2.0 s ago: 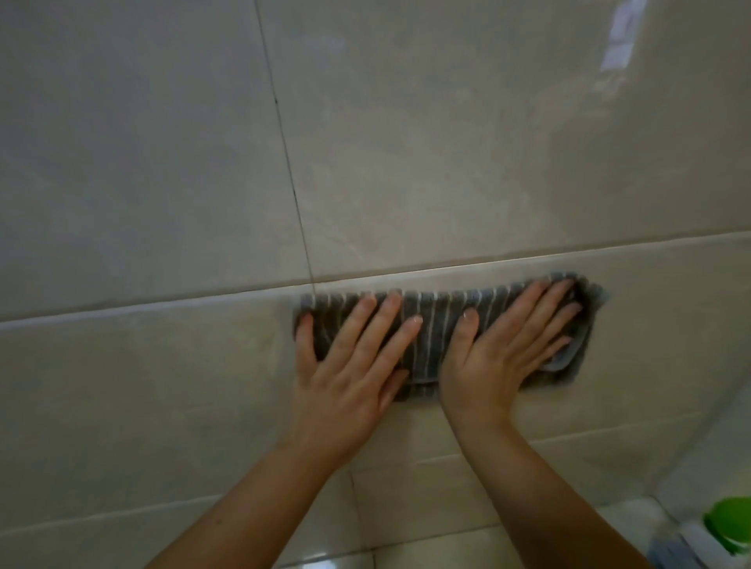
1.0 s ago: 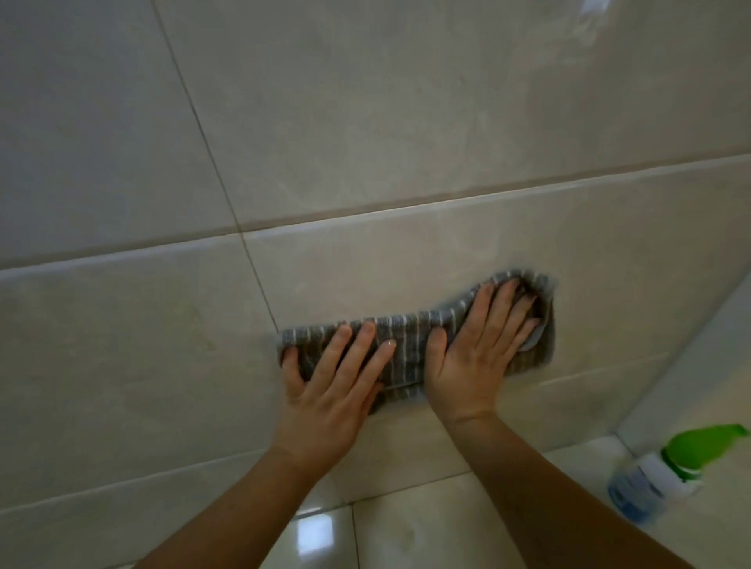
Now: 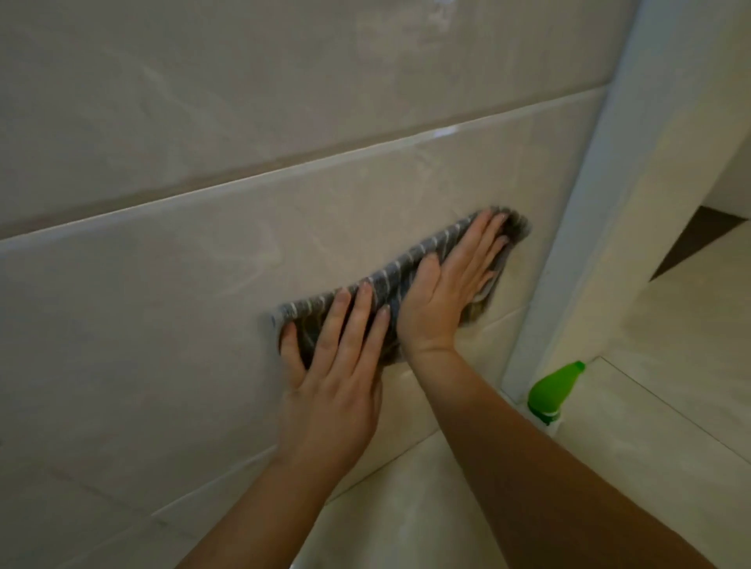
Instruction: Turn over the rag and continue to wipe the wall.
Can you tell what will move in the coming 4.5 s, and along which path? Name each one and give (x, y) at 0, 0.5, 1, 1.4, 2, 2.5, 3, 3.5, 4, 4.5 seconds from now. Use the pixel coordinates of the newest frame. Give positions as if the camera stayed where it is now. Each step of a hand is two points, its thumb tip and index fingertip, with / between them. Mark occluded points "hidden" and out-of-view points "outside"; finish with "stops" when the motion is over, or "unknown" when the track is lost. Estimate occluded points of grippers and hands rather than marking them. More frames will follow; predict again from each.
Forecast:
gray striped rag: (397, 296) (427, 338) (478, 267) (470, 313) (359, 370) (219, 442) (95, 497) outside outside outside
left hand: (366, 362)/(372, 301) (395, 392)/(409, 333) (444, 330)/(463, 276) (430, 373)/(453, 323) (299, 428)/(333, 377) (160, 514)/(176, 458) (27, 565)/(36, 512) outside outside outside
right hand: (432, 252)/(486, 218) (464, 292)/(504, 263) (519, 235)/(553, 204) (510, 297)/(536, 278) (404, 348)/(440, 327) (261, 410)/(317, 380) (154, 448)/(224, 407) outside outside outside

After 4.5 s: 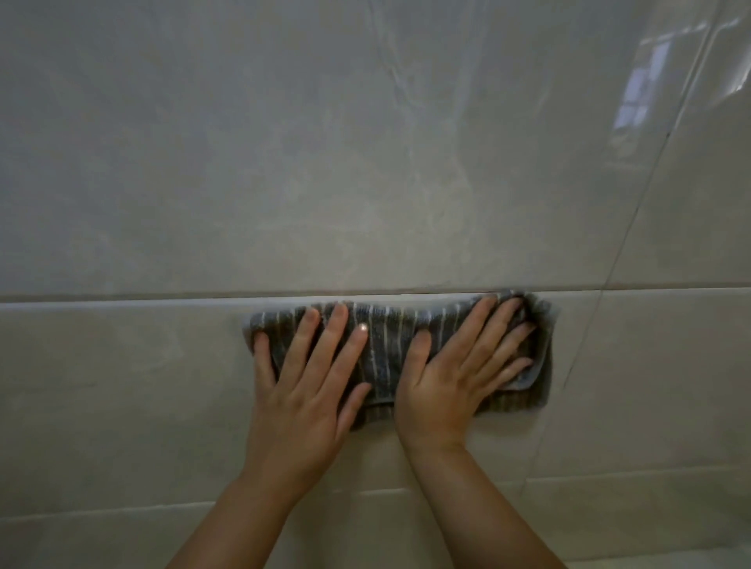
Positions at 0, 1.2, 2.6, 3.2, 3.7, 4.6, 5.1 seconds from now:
gray striped rag: (395, 350) (396, 343) (364, 393) (310, 367) (224, 355) (18, 356) outside
left hand: (363, 385)/(355, 326) (343, 369)/(340, 316) (344, 390)/(319, 342) (278, 360)/(247, 303) (197, 359)/(160, 301) outside outside
right hand: (429, 332)/(488, 304) (434, 315)/(488, 285) (394, 363)/(429, 327) (328, 346)/(367, 307) (238, 354)/(273, 312) (47, 365)/(36, 308) outside

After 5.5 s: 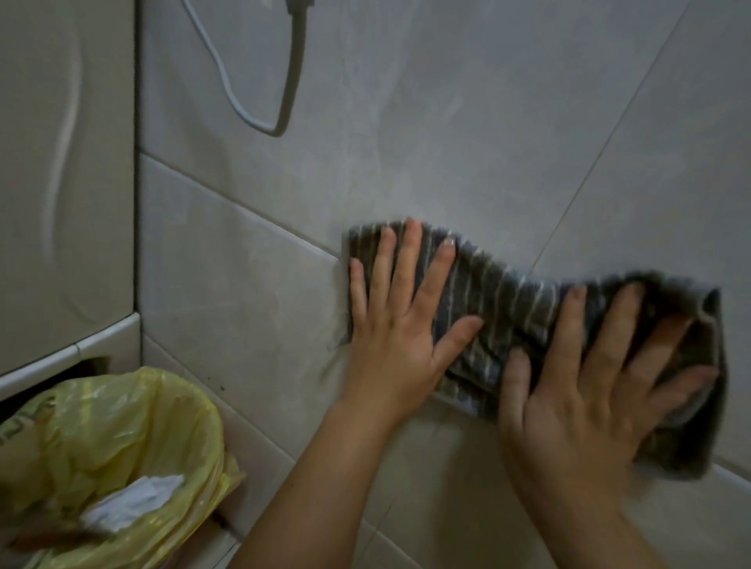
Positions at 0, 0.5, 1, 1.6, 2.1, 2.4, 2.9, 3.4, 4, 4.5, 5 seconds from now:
gray striped rag: (510, 334) (423, 373) (413, 353) (378, 493) (481, 543) (487, 566) outside outside (576, 553) outside outside
left hand: (470, 311)/(437, 239) (404, 359)/(381, 295) (400, 333)/(366, 271) (372, 475)/(334, 423) (458, 513)/(426, 451) (483, 542)/(460, 484) outside/(592, 523) outside (550, 529)/(543, 460) outside/(474, 540) outside
right hand: (521, 347)/(585, 292) (433, 408)/(458, 359) (428, 371)/(454, 324) (403, 523)/(401, 475) (493, 554)/(529, 521) outside/(515, 552) outside outside (583, 561)/(644, 527) outside outside

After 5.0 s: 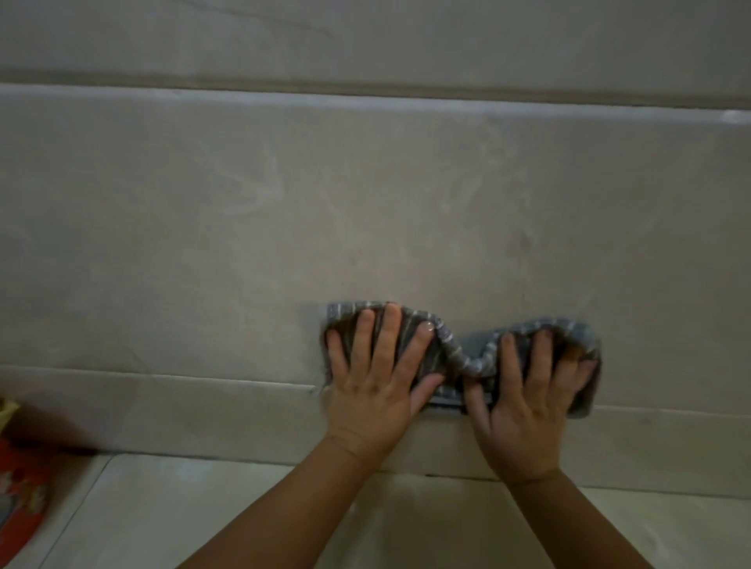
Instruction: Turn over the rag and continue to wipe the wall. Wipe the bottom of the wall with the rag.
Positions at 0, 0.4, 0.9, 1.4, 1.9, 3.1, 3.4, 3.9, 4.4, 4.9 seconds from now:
gray striped rag: (460, 370) (416, 322) (531, 364) (600, 369) (608, 387) (569, 373) (531, 400) outside (282, 536) (151, 339)
left hand: (436, 370)/(420, 316) (407, 331)/(391, 275) (509, 369)/(510, 318) (573, 381)/(590, 335) (561, 386)/(604, 345) (518, 400)/(557, 347) (517, 484)/(560, 375) (246, 539)/(309, 548) (51, 457)/(98, 441) outside
right hand: (474, 368)/(507, 328) (423, 342)/(445, 286) (539, 367)/(591, 332) (604, 363)/(688, 336) (608, 372)/(703, 349) (562, 375)/(631, 345) (537, 402)/(558, 344) outside/(359, 523) (287, 488)/(302, 460) (139, 403)/(94, 358)

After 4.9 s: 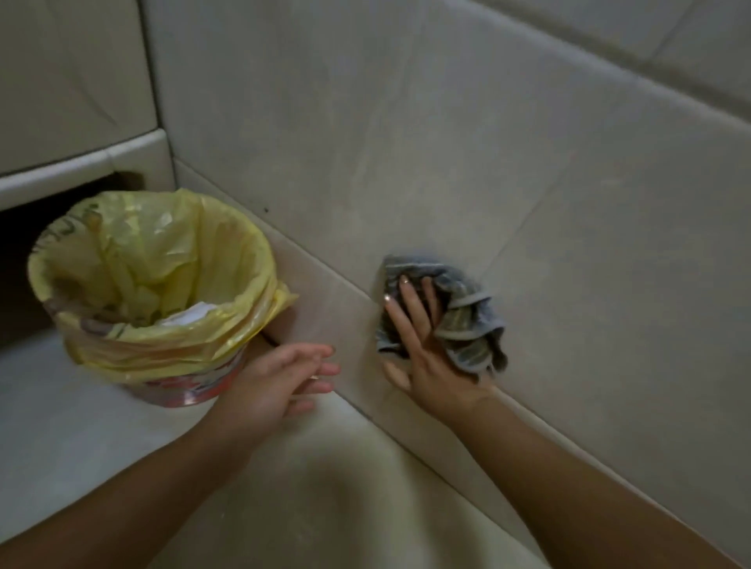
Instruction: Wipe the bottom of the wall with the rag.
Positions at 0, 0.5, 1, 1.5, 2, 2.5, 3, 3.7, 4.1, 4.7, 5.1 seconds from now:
gray striped rag: (446, 314) (446, 322) (452, 301) (428, 379) (364, 350) (372, 331) (430, 393) (395, 407) (421, 369) (484, 395) (510, 378)
left hand: (310, 352)/(331, 350) (299, 363)/(320, 354) (296, 352)/(308, 337) (297, 331)/(311, 319) (264, 321)/(309, 327) (264, 331)/(308, 336) (300, 337)/(334, 340) (286, 350)/(321, 354) (346, 335)/(372, 328) (463, 360)/(479, 300) (459, 359)/(483, 311)
right hand: (400, 358)/(398, 304) (447, 355)/(406, 293) (423, 325)/(414, 283) (441, 400)/(398, 369) (360, 382)/(325, 352) (364, 355)/(333, 320) (435, 410)/(399, 376) (393, 423)/(365, 394) (423, 395)/(390, 357) (471, 423)/(437, 378) (485, 402)/(460, 357)

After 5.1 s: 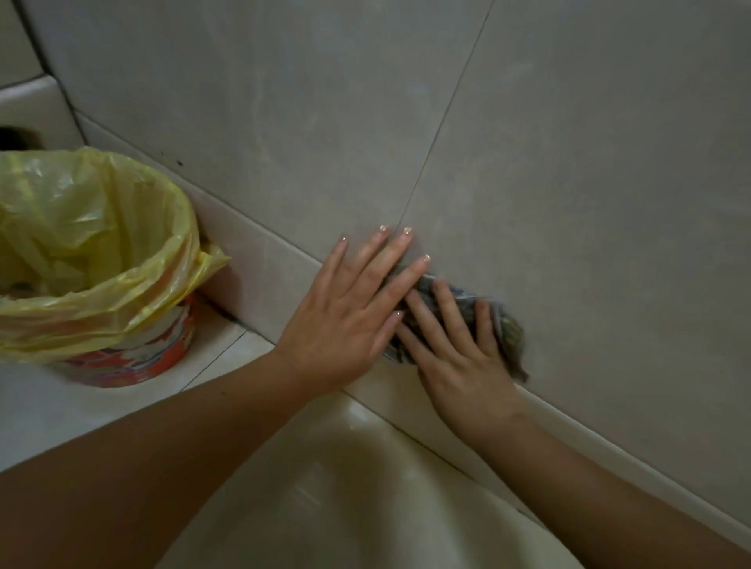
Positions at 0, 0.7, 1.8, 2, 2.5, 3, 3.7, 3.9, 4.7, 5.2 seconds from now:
gray striped rag: (455, 325) (422, 376) (415, 390) (410, 404) (454, 389) (490, 393) (525, 423) (597, 480) (643, 513) (650, 521)
left hand: (395, 308)/(415, 251) (356, 332)/(383, 281) (364, 351)/(390, 303) (364, 365)/(391, 318) (398, 374)/(421, 327) (421, 398)/(451, 353) (427, 405)/(460, 358) (433, 406)/(466, 360) (471, 449)/(504, 404) (460, 442)/(489, 394)
right hand: (430, 352)/(401, 307) (432, 406)/(394, 371) (409, 408)/(378, 373) (412, 426)/(378, 396) (459, 418)/(422, 379) (477, 415)/(455, 376) (529, 453)/(512, 413) (572, 491)/(561, 450) (597, 508)/(655, 510) (606, 503)/(615, 507)

